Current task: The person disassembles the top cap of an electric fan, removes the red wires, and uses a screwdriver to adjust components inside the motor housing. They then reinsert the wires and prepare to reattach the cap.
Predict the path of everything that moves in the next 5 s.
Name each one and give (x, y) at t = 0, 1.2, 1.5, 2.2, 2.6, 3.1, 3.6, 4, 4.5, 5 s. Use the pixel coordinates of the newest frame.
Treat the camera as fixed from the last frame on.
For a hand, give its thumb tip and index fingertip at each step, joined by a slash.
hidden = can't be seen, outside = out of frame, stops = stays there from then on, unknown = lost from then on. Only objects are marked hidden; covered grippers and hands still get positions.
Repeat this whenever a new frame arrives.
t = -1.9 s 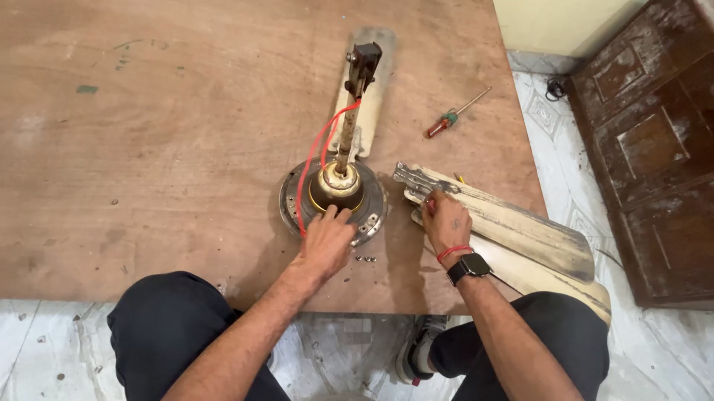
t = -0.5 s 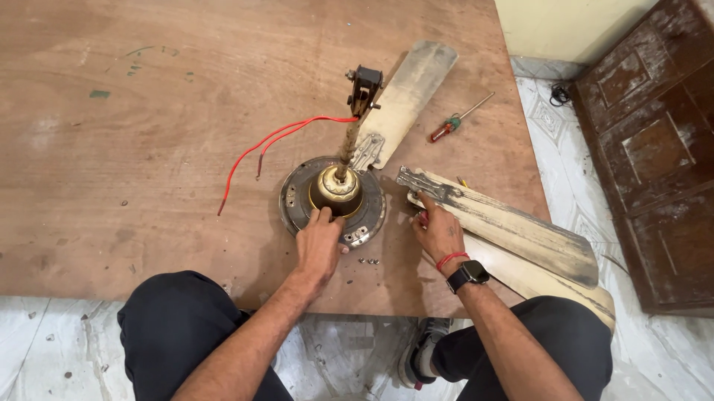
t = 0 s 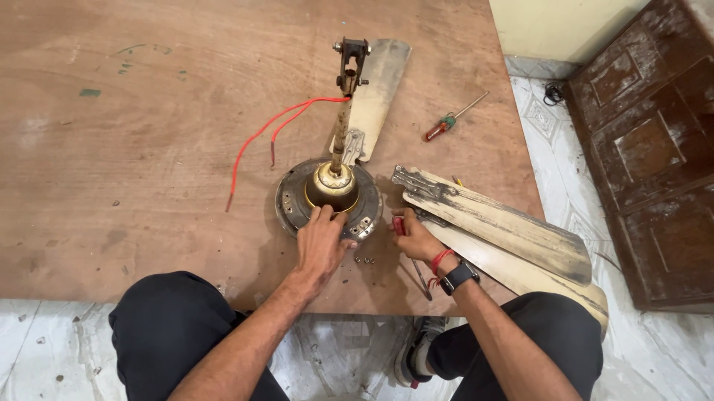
red fan wires: (277, 120) (301, 117) (294, 126) (288, 129) (278, 122) stops
left hand: (356, 248)/(345, 216) (366, 97)/(352, 64) (370, 101)/(361, 81) (361, 100)/(360, 87) (361, 95)/(363, 88) stops
right hand: (394, 239)/(392, 212) (390, 88)/(388, 66) (384, 96)/(384, 81) (386, 102)/(388, 94) (390, 101)/(390, 90) (397, 96)/(393, 88) (399, 93)/(390, 94) (397, 92)/(390, 93) (397, 98)/(393, 89) (401, 89)/(392, 93)

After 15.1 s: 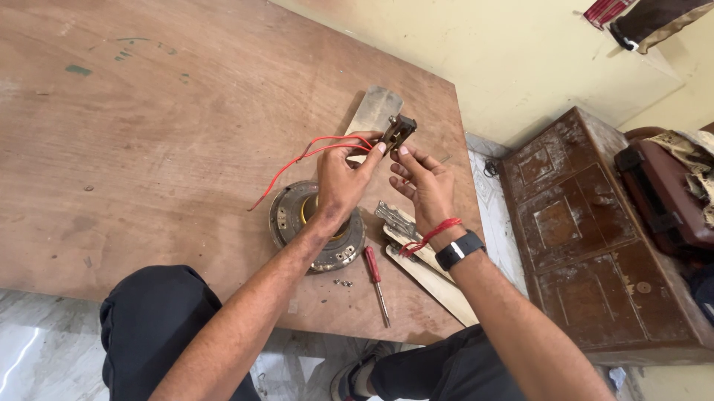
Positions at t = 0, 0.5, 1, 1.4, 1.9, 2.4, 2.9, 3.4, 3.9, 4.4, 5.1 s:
black shackle bracket: (399, 131) (393, 128) (402, 134) (398, 135) (418, 130) (383, 258) (359, 295) (354, 298) stops
red fan wires: (302, 154) (296, 145) (302, 138) (299, 126) (294, 139) (326, 127) stops
metal shackle bolt: hidden hidden hidden hidden hidden hidden hidden (329, 303) (336, 311) (335, 314) (342, 317)
left hand: (381, 145)/(382, 134) (380, 145)/(379, 135) (377, 140)/(374, 139) (371, 134)/(367, 137) (356, 125)/(351, 131) (327, 125)/(327, 126) (334, 228)/(324, 237) (313, 302)/(315, 286) (322, 314)/(320, 295) (327, 307)/(320, 292) (321, 261)/(306, 238)
right hand: (405, 152)/(401, 150) (399, 155)/(396, 147) (407, 147)/(403, 133) (400, 148)/(401, 132) (416, 150)/(414, 134) (383, 267)/(379, 253) (359, 301)/(355, 300) (354, 306)/(356, 292) (361, 303)/(362, 293) (367, 307)/(361, 294) (367, 306)/(360, 295)

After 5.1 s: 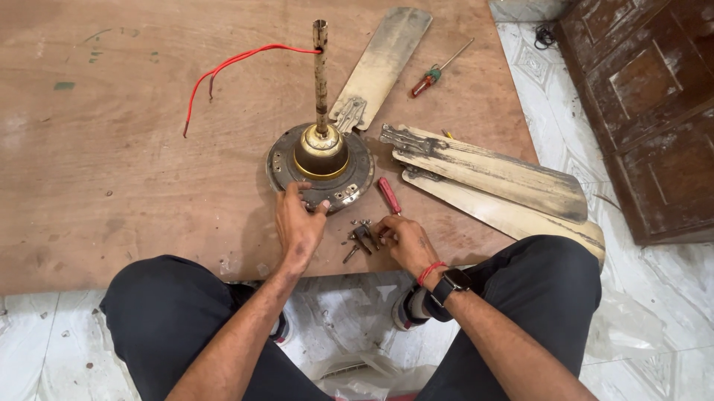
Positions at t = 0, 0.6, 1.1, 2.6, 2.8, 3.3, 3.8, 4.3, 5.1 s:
ceiling fan motor with downrod and one blade: (320, 170) (319, 170) (324, 171) (329, 187) stops
gold and brown fan cap: (321, 150) (321, 150) (321, 150) (335, 140) (338, 129) (335, 127) (345, 121) (367, 90) (379, 64)
red-handled screwdriver: (392, 200) (392, 205) (391, 200) (389, 227) stops
red fan wires: (229, 62) (229, 62) (229, 62) (229, 62) (229, 62) (229, 62) (262, 62) (320, 82) (376, 57)
left hand: (326, 204)/(307, 185) (328, 203)/(293, 168) (345, 207)/(300, 150) (356, 170)/(321, 118) (362, 159)/(323, 105) (350, 139)/(318, 98) (325, 72)/(326, 41) (354, 73)/(367, 42) (370, 71)/(360, 37)
right hand: (388, 238)/(378, 228) (396, 228)/(401, 210) (392, 213)/(399, 195) (381, 213)/(388, 195) (391, 192)/(392, 180) (335, 171)/(350, 98) (334, 154)/(354, 94) (347, 129)/(374, 60) (351, 123)/(392, 38)

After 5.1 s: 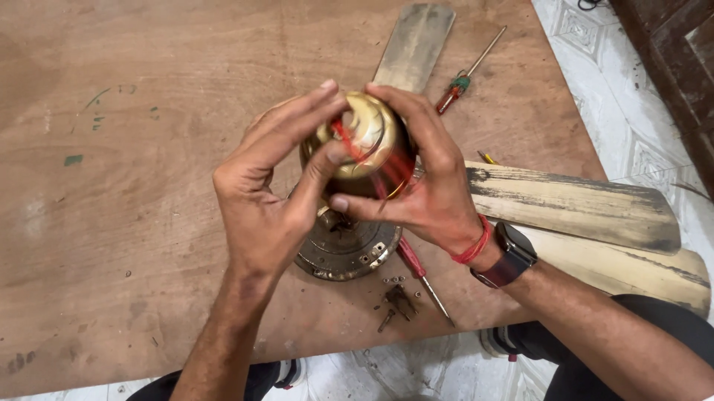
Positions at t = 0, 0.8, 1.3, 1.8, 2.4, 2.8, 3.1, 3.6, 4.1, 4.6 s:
ceiling fan motor with downrod and one blade: (346, 226) (337, 229) (326, 231) stops
gold and brown fan cap: (359, 147) (425, 81) (704, 7) (531, 217) hidden (173, 178) (214, 239) (206, 255) stops
red fan wires: (351, 145) (374, 162) stops
left hand: (350, 152)/(329, 109) (364, 167)/(367, 117) (348, 167)/(364, 140) (347, 174)/(343, 111) (373, 308)/(322, 98) (228, 170)/(156, 145) (240, 235)/(188, 206) (274, 229)/(219, 168) (345, 187)/(332, 170) (339, 197)/(334, 190)
right hand: (339, 205)/(378, 92) (473, 131)/(470, 57) outside/(708, 4) (542, 267)/(622, 142) (441, 314)/(531, 159) (395, 222)/(437, 137) (393, 217)/(430, 138) (399, 205)/(419, 142) (405, 196)/(409, 164) (439, 219)/(414, 184)

